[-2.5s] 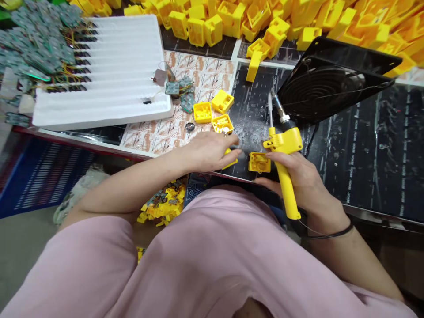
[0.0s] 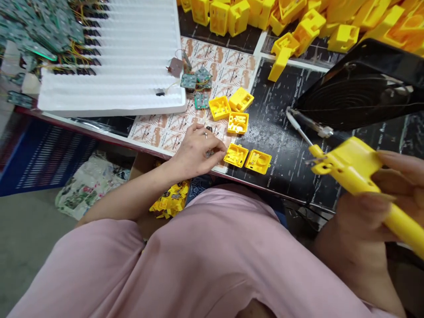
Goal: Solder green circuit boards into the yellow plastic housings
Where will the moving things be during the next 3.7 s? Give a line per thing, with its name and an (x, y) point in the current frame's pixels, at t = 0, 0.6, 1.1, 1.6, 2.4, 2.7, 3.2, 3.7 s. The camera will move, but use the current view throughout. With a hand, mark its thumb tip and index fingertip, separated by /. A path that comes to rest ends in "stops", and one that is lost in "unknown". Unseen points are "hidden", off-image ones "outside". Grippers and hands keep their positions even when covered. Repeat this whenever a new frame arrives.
yellow soldering gun: hidden (259, 146) (254, 133) (336, 179) (280, 181) (293, 180) (283, 181) (299, 172)
left hand: (224, 151)/(223, 155) (215, 153)/(214, 156) (217, 152)/(216, 155) (225, 156)/(223, 160) stops

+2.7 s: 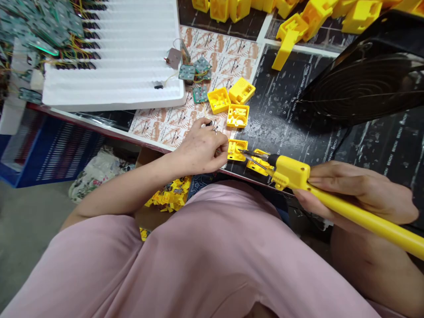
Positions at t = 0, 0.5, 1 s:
yellow soldering gun: (293, 175) (281, 176) (300, 167)
right hand: (298, 191)/(303, 188) (287, 192)/(296, 190) (290, 180)/(328, 154)

